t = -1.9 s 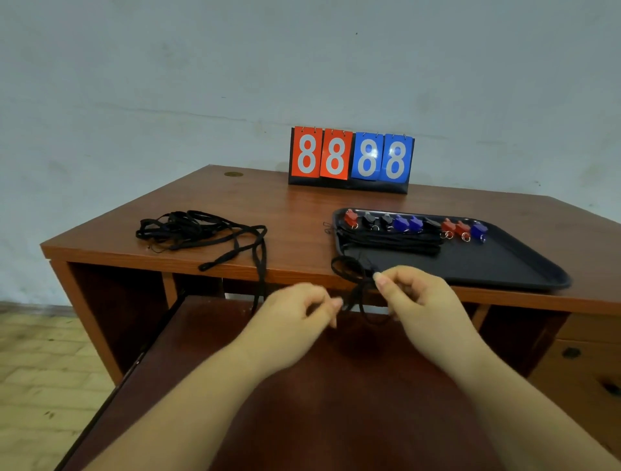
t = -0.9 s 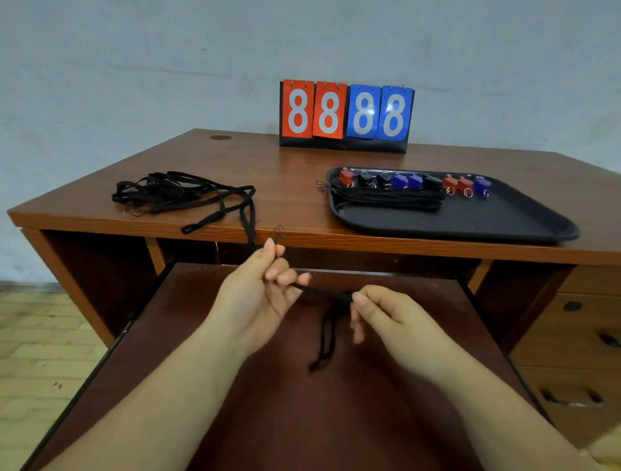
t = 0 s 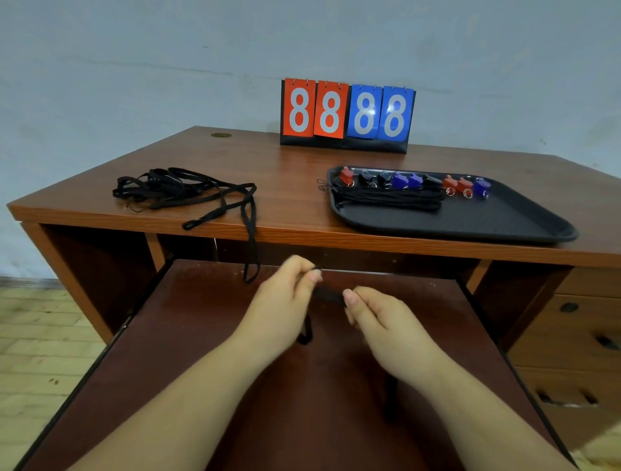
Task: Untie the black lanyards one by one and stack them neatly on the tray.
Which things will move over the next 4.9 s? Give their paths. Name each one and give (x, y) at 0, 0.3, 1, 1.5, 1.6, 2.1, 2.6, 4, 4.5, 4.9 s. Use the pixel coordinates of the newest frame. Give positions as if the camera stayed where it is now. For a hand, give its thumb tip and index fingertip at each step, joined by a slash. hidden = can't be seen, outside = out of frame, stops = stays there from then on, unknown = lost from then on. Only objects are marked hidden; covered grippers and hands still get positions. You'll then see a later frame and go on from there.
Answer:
black lanyard: (330, 295) (327, 275) (313, 309) (328, 331) (330, 328) (324, 323) (332, 329) (342, 339) (346, 340) (348, 342)
left hand: (316, 269)/(320, 281) (276, 255)/(283, 264) (303, 263)/(309, 271) (330, 281)/(334, 291) (325, 278)/(330, 288) (319, 275)/(325, 285) (324, 283)/(328, 293) (334, 290)/(334, 282) (332, 290)/(335, 281) (337, 298)/(343, 283)
right hand: (345, 289)/(352, 324) (387, 269)/(388, 302) (347, 289)/(352, 321) (325, 309)/(329, 325) (332, 302)/(335, 323) (345, 288)/(350, 292) (344, 293)/(355, 301) (341, 295)/(341, 293) stops

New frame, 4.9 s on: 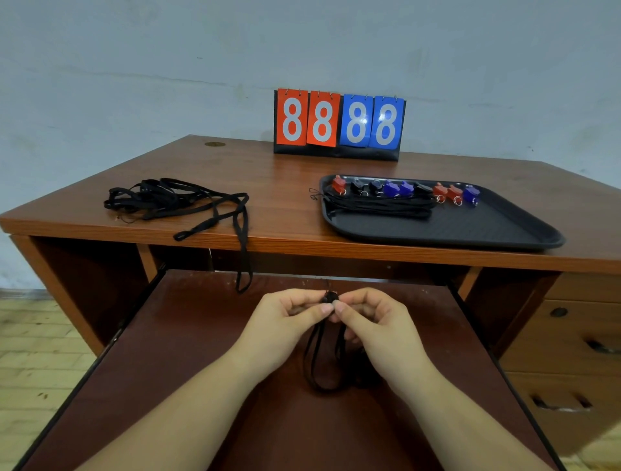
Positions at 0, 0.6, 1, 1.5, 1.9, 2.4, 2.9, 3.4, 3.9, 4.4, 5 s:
black lanyard: (340, 352) (328, 351) (327, 360) (330, 308) (319, 288) (331, 276) (342, 260) (397, 192) (396, 198) (405, 199) (405, 199)
black lanyard: (240, 221) (240, 221) (240, 221) (240, 221) (240, 221) (240, 221) (240, 221) (240, 221) (240, 221) (240, 221) (227, 207)
left hand: (329, 308)/(335, 292) (327, 304)/(335, 297) (332, 306)/(341, 297) (330, 297)/(340, 303) (282, 265)/(292, 263) (266, 258)/(275, 258) (266, 249)/(275, 248) (313, 194)/(316, 192) (336, 202)/(333, 205) (262, 180)/(259, 175) (195, 213)/(192, 207)
right hand: (334, 305)/(333, 303) (326, 311)/(320, 304) (323, 313)/(311, 317) (326, 306)/(324, 332) (355, 284)/(345, 324) (395, 266)/(381, 305) (412, 249)/(400, 290) (439, 198)/(432, 210) (425, 211)/(436, 213) (355, 189)/(365, 192) (246, 215)/(254, 219)

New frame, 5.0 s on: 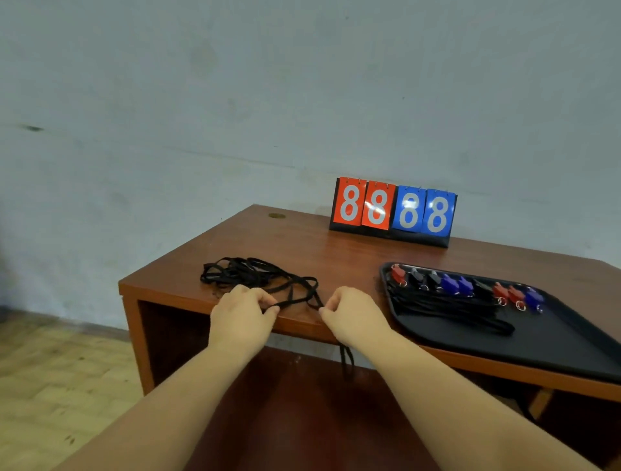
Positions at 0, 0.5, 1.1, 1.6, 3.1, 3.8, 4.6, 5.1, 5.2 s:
black lanyard: (309, 297) (379, 303) (383, 299) (425, 293) (407, 431) (400, 420) (405, 456) (380, 416) (378, 412)
black lanyard: hidden hidden (291, 278) (290, 279) (310, 300) stops
left hand: (277, 298)/(274, 290) (352, 302)/(354, 313) (370, 296)/(373, 311) (336, 281)/(337, 283) (377, 373)/(402, 386) (335, 351)/(342, 373) (402, 403)/(399, 421) (344, 362)/(353, 381) (334, 358)/(344, 375)
right hand: (321, 304)/(326, 307) (405, 302)/(404, 303) (384, 289)/(377, 276) (434, 281)/(436, 303) (404, 420)/(403, 442) (451, 397)/(447, 438) (404, 422)/(400, 440) (416, 416)/(425, 452) (424, 411)/(432, 449)

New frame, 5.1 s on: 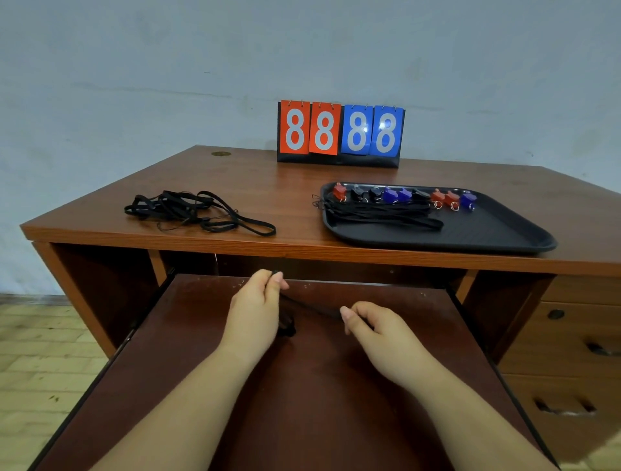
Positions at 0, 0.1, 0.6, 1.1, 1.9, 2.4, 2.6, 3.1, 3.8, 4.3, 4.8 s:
black lanyard: (303, 308) (301, 305) (312, 300) (316, 316) (325, 345) (333, 345) (330, 337) (319, 335) (317, 304) (335, 302) (328, 339)
left hand: (274, 271)/(285, 287) (265, 269)/(277, 284) (265, 274)/(279, 290) (293, 284)/(301, 284) (331, 314)/(343, 325) (336, 315)/(339, 335) (330, 303)/(343, 306) (328, 291)/(344, 290) (294, 263)/(313, 278) (279, 269)/(286, 289) (329, 300)/(330, 320)
right hand: (342, 306)/(349, 333) (348, 300)/(356, 330) (372, 286)/(371, 306) (350, 307)/(357, 311) (336, 323)/(334, 313) (339, 310)/(347, 315) (340, 308)/(352, 308) (337, 309)/(345, 303) (329, 306)/(326, 338) (380, 276)/(383, 314) (327, 306)/(338, 337)

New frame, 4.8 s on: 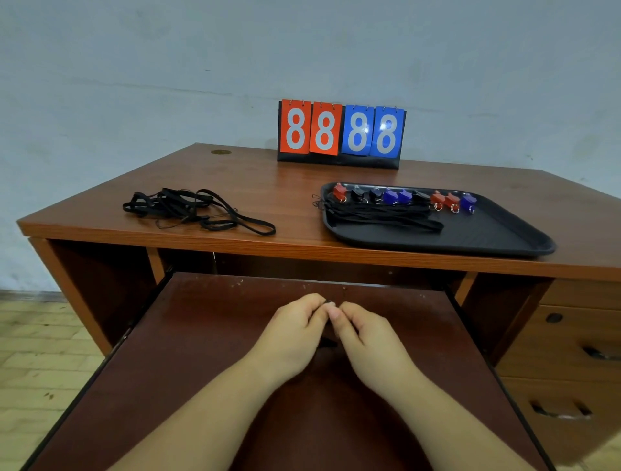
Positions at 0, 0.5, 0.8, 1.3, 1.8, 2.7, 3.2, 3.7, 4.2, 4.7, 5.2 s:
black lanyard: (328, 340) (321, 303) (316, 301) (339, 299) (347, 301) (337, 354) (329, 353) (319, 338) (324, 294) (344, 283) (388, 272)
left hand: (329, 301)/(330, 321) (275, 273)/(284, 292) (265, 270)/(275, 285) (296, 290)/(302, 307) (308, 299)/(312, 312) (339, 299)/(359, 315) (339, 303)/(362, 310) (329, 290)/(346, 301) (269, 265)/(281, 276) (280, 268)/(292, 272) (304, 260)/(304, 264)
right hand: (328, 306)/(338, 338) (365, 286)/(359, 317) (361, 293)/(356, 312) (379, 284)/(381, 274) (385, 277)/(392, 256) (343, 307)/(355, 308) (335, 303)/(338, 323) (311, 325)/(306, 313) (356, 287)/(353, 328) (382, 278)/(375, 303) (411, 255)/(410, 289)

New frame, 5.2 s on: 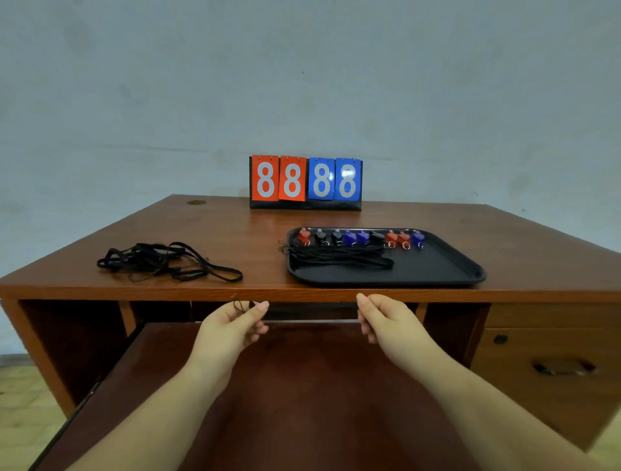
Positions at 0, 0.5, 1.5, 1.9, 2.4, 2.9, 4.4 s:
black lanyard: (312, 312) (351, 265) (288, 251) stops
black lanyard: (204, 266) (204, 266) (204, 266) (204, 266) (232, 265) (258, 265) (293, 359)
left hand: (265, 303)/(265, 307) (299, 263)/(295, 266) (230, 251)/(235, 248) (191, 278)/(192, 266) (236, 263)/(243, 252) (243, 257)/(244, 274) (289, 350)/(291, 361)
right hand: (358, 293)/(358, 323) (387, 264)/(381, 268) (306, 260)/(312, 259) (216, 277)/(234, 253) (244, 257)/(245, 259) (309, 258)/(312, 242) (295, 353)/(288, 360)

